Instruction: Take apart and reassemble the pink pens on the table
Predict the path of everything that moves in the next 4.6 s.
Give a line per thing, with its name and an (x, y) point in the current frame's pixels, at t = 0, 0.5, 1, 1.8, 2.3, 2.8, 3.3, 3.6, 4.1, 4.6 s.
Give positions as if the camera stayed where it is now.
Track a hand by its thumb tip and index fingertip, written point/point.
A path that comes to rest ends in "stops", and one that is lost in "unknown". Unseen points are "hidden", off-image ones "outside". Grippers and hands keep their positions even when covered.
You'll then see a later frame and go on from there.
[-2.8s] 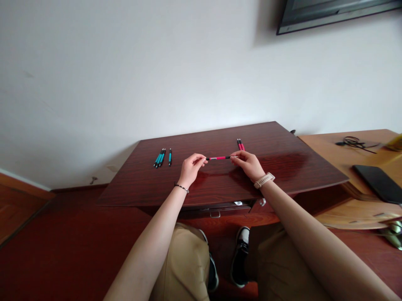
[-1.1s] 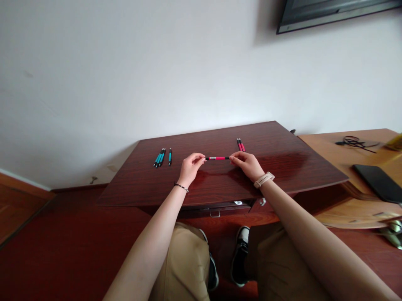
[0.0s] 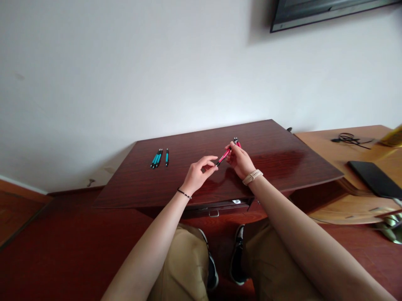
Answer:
pink and black pen: (225, 156) (223, 151) (221, 153) (220, 155) (221, 156) (219, 157) (220, 147) (221, 147) (208, 149) (207, 152)
left hand: (217, 168)/(217, 159) (227, 170)/(223, 148) (224, 170)/(210, 142) (225, 175)/(214, 145) (227, 178)/(213, 144) (227, 176)/(214, 144) (220, 161)/(216, 149) (209, 151)/(209, 150) (192, 147)/(193, 149) (197, 147)/(211, 146)
right hand: (232, 142)/(227, 150) (222, 138)/(215, 148) (220, 141)/(211, 150) (219, 143)/(214, 151) (217, 143)/(215, 152) (217, 145)/(216, 155) (222, 143)/(217, 147) (217, 149)/(217, 148) (216, 150)/(217, 149) (216, 147)/(218, 153)

